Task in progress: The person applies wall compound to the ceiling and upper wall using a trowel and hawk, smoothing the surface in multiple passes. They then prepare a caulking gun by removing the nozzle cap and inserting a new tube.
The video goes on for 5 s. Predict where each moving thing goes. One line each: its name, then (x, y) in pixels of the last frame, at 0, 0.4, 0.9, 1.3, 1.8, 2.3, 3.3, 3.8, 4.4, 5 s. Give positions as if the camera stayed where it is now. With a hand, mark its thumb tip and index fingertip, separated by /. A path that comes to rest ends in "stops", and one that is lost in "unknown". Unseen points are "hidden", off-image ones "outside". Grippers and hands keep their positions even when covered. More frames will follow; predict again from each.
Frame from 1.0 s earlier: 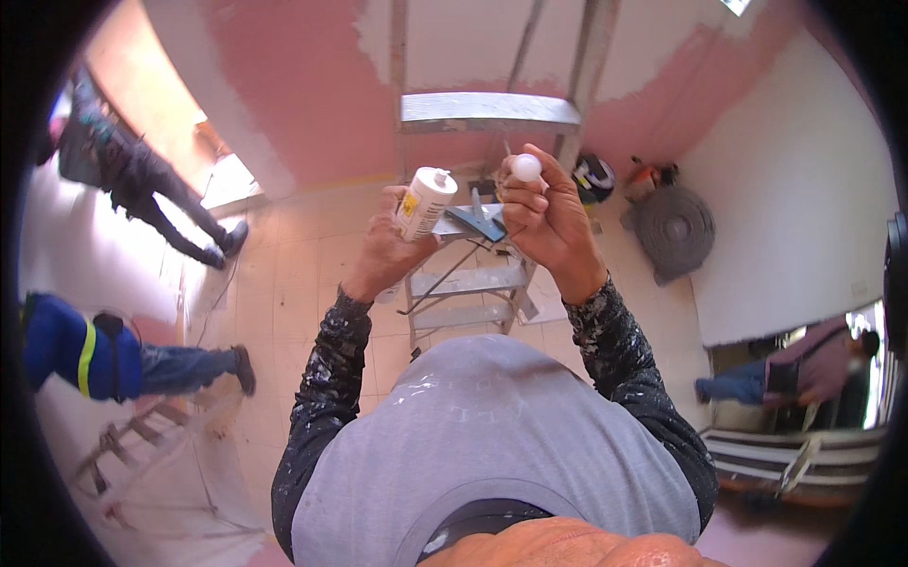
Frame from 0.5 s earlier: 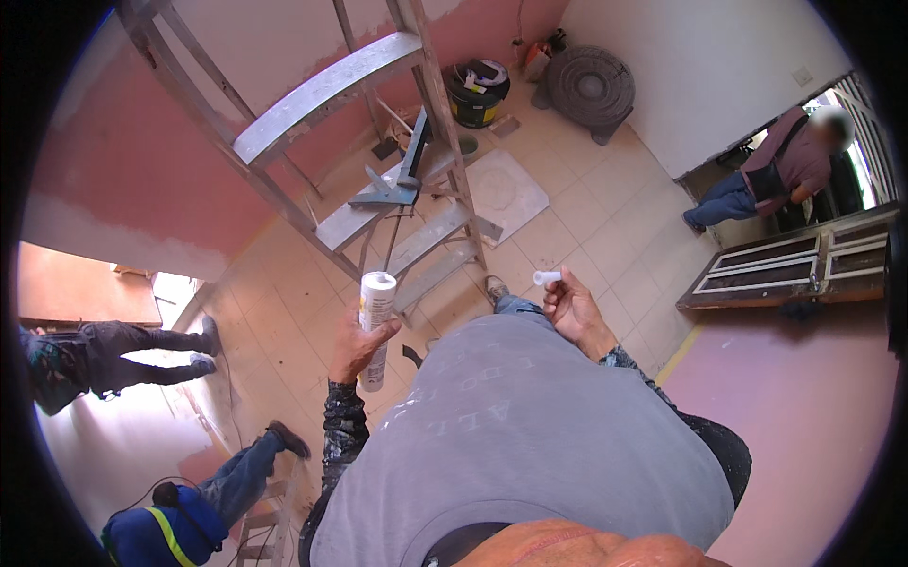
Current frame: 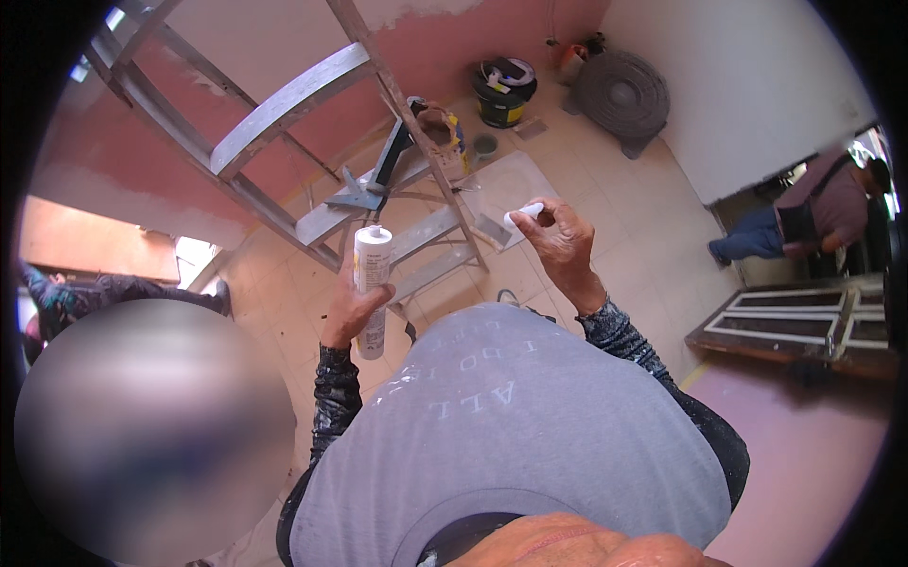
white sealant tube: (372, 288) (424, 267) (428, 241) (267, 244) (262, 257) (286, 282) (301, 254) (359, 212) (303, 235) (274, 256)
white plastic nozzle: (524, 214) (539, 171) (486, 159) (458, 157) (359, 177) (337, 218) (300, 197) (341, 158) (278, 187) (247, 208)
left hand: (390, 290)/(376, 251) (450, 275)/(421, 239) (455, 270)/(422, 222) (286, 247)/(274, 212) (263, 287)/(302, 210) (285, 318)/(327, 218) (310, 272)/(296, 187) (383, 213)/(319, 156) (315, 253)/(257, 200) (267, 283)/(230, 224)
right hand: (515, 218)/(528, 208) (536, 172)/(541, 164) (501, 147)/(481, 141) (468, 131)/(440, 143) (347, 167)/(339, 126) (308, 216)/(312, 156) (440, 31)/(433, 42) outside outside (146, 43)/(147, 35)

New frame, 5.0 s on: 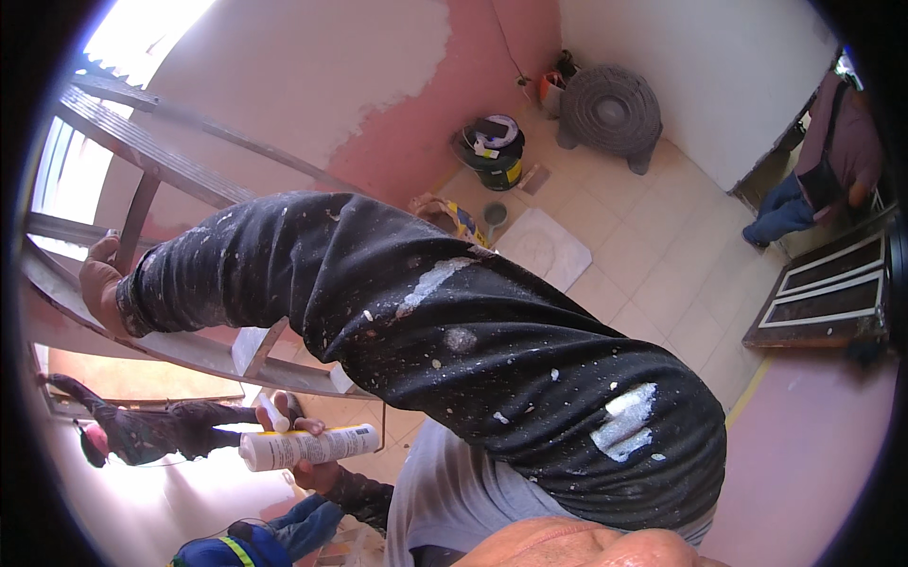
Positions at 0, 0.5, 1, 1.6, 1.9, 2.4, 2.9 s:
white sealant tube: (309, 447) (299, 439) (286, 425) (297, 412) (307, 396) (303, 394) (313, 396)
white plastic nozzle: (274, 414) (278, 400) (262, 386) (271, 363) (262, 376) (258, 381) (267, 379)
wide dark putty knife: hidden hidden (284, 331) (287, 365) (317, 342) (321, 317) (331, 320)
left hand: (309, 474)/(266, 423) (314, 460)/(266, 395) (297, 429)/(264, 388) (316, 414)/(288, 383) (330, 401)/(296, 373) (333, 407)/(271, 367) (342, 410)/(283, 367)
right hand: (123, 300)/(120, 295) (82, 212)/(79, 216) (295, 321)/(276, 315) (324, 353)/(292, 358) (311, 327)/(292, 317) (319, 309)/(299, 286) (333, 310)/(308, 296)

